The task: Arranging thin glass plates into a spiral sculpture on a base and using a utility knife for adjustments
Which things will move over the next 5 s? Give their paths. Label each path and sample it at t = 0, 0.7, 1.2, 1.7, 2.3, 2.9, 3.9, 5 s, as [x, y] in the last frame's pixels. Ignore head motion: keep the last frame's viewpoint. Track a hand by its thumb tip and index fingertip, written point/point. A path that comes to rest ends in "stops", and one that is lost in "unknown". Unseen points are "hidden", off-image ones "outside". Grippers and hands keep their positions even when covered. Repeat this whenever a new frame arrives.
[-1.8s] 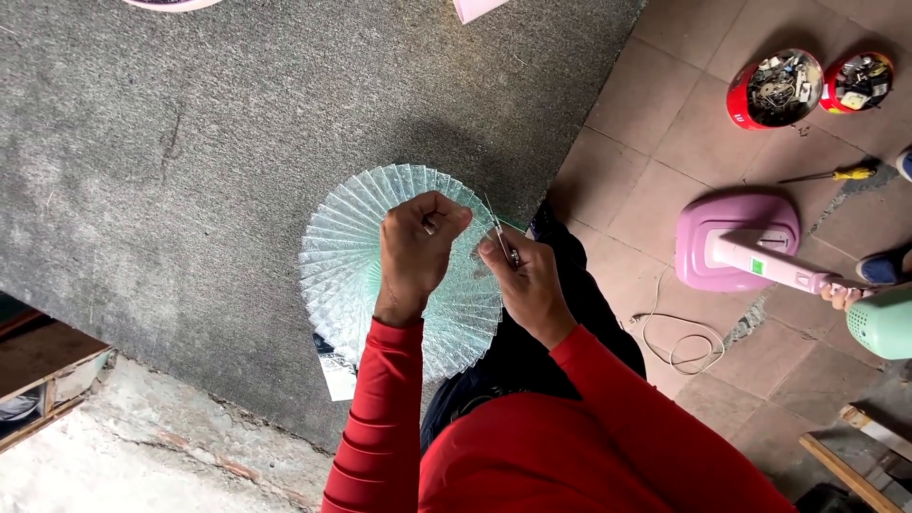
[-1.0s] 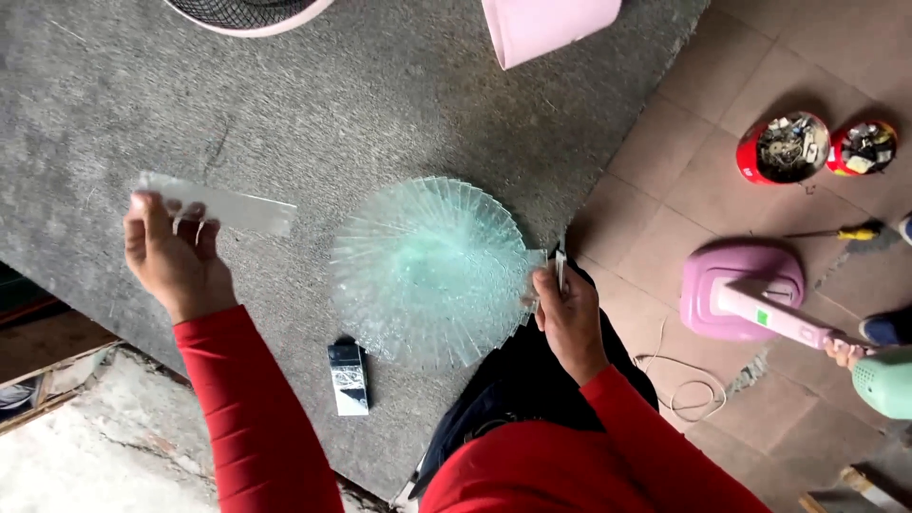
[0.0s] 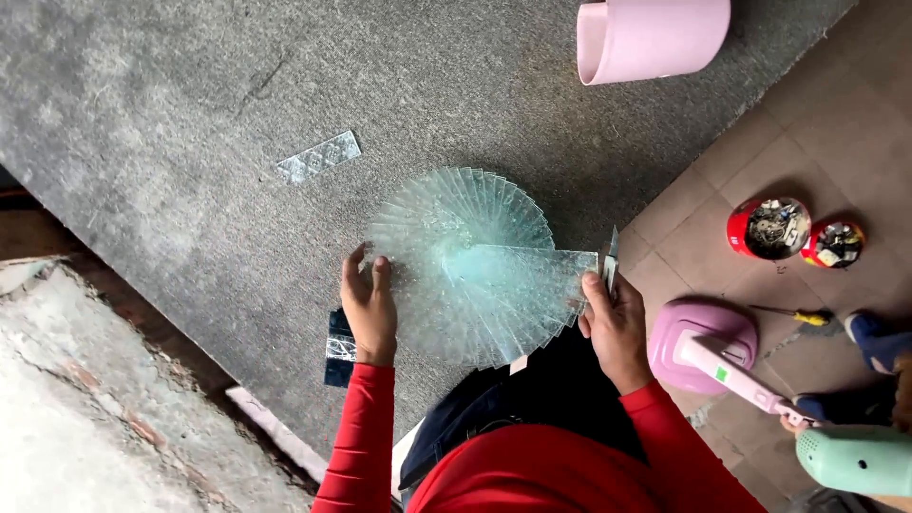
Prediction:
utility knife: [611, 264] [589, 276] [595, 276] [602, 284] [688, 302] [565, 155] [601, 161] [601, 161]
spiral glass sculpture: [467, 265] [461, 286] [462, 284] [464, 285] [467, 284] [467, 284] [495, 275] [487, 266]
left hand: [376, 253]/[363, 241] [382, 319]/[358, 307] [395, 322]/[361, 311] [379, 335]/[361, 317] [304, 369]/[329, 347] [513, 415]/[506, 396] [537, 331]/[499, 307] [528, 335]/[512, 319]
right hand: [590, 275]/[588, 300] [566, 293]/[571, 310] [573, 297]/[570, 294] [583, 303]/[573, 279] [703, 316]/[657, 296] [576, 185]/[582, 159] [537, 227]/[529, 198] [537, 191]/[530, 172]

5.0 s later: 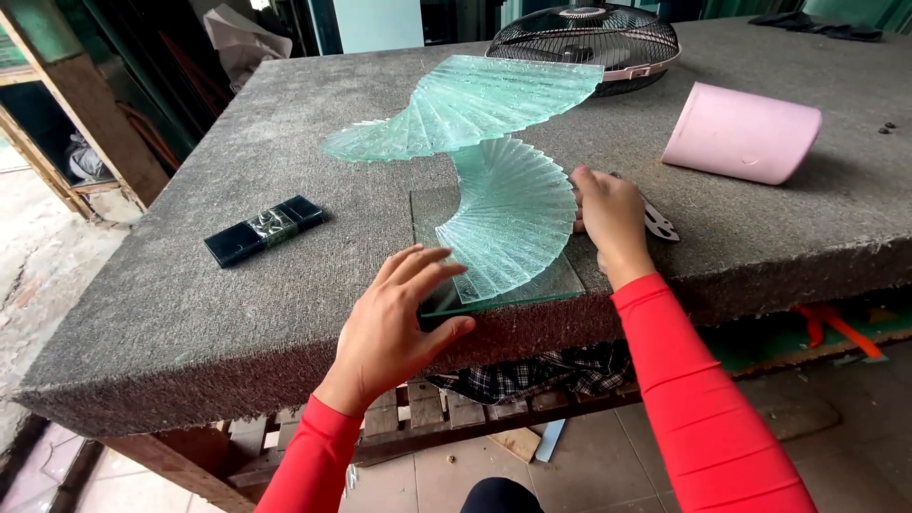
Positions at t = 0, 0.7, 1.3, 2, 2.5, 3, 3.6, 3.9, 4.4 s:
left hand: [473, 320]/[468, 264] [468, 312]/[462, 293] [467, 309]/[459, 296] [466, 310]/[456, 298] [461, 309]/[453, 294] [460, 314]/[452, 260] [416, 283]/[418, 301] [401, 330]/[397, 315] [397, 338]/[394, 316]
right hand: [578, 170]/[576, 179] [565, 187]/[569, 182] [564, 189]/[574, 182] [566, 186]/[571, 184] [574, 181]/[576, 180] [579, 184]/[582, 186] [587, 169]/[583, 174] [588, 170]/[586, 175] [640, 207]/[643, 200]

